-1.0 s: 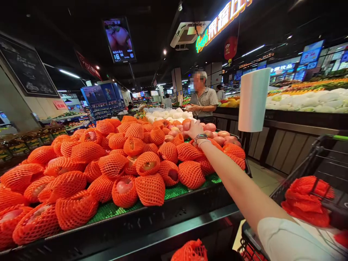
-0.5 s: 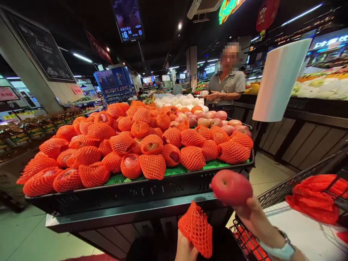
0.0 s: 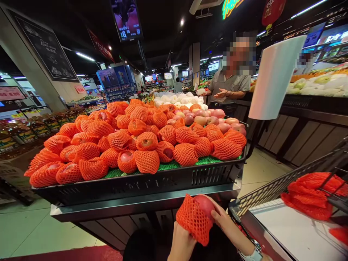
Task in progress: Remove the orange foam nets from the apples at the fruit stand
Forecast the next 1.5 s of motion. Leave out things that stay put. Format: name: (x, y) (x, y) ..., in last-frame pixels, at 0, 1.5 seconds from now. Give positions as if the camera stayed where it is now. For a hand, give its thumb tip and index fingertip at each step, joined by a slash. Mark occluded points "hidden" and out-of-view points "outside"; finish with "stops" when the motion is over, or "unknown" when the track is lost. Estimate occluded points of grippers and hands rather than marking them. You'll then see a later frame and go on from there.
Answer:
red apple: (203, 208) (207, 220)
orange foam net: (193, 220) (204, 222)
left hand: (202, 226)/(203, 219) (187, 209)/(188, 214)
right hand: (210, 210)/(199, 196) (215, 204)/(198, 206)

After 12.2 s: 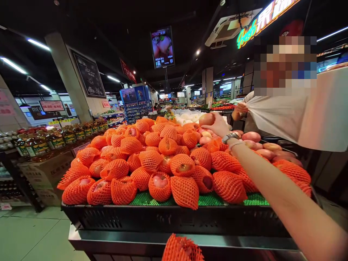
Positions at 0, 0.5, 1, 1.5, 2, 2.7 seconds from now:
yellow-red apple: (207, 120) (243, 230) (251, 251) outside outside outside
right hand: (201, 125)/(208, 114) (268, 239)/(240, 214) outside/(242, 227) outside/(251, 249) outside/(261, 248) outside

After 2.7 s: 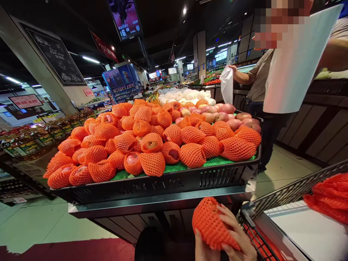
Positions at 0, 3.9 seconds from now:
yellow-red apple: (212, 221) (196, 207)
orange foam net: (213, 223) (196, 207)
right hand: (223, 244)/(216, 234) (223, 210)/(222, 214)

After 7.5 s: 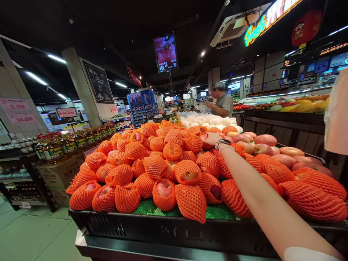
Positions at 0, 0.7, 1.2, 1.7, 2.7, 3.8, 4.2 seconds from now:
red apple: hidden (258, 140) outside outside outside outside outside

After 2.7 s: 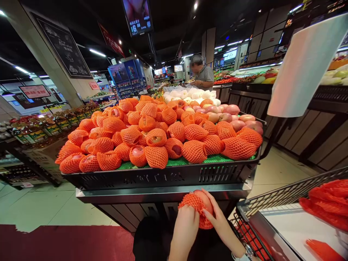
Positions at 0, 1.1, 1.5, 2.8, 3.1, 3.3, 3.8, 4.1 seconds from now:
red apple: (201, 205) (212, 210) (211, 214) (198, 216) (198, 216) (199, 218) (204, 222) (207, 223)
orange foam net: (195, 209) (213, 219) (213, 219) (200, 223) (200, 219) (202, 222) (206, 225) (208, 225)
left hand: (192, 211)/(201, 220) (195, 200)/(198, 203) (193, 201)/(197, 199) unknown
right hand: (204, 207)/(202, 191) (223, 210)/(210, 193) (223, 210)/(205, 193) (211, 210)/(202, 203) (208, 212)/(201, 202) (208, 218)/(201, 202) (217, 224)/(204, 209) (218, 215)/(209, 212)

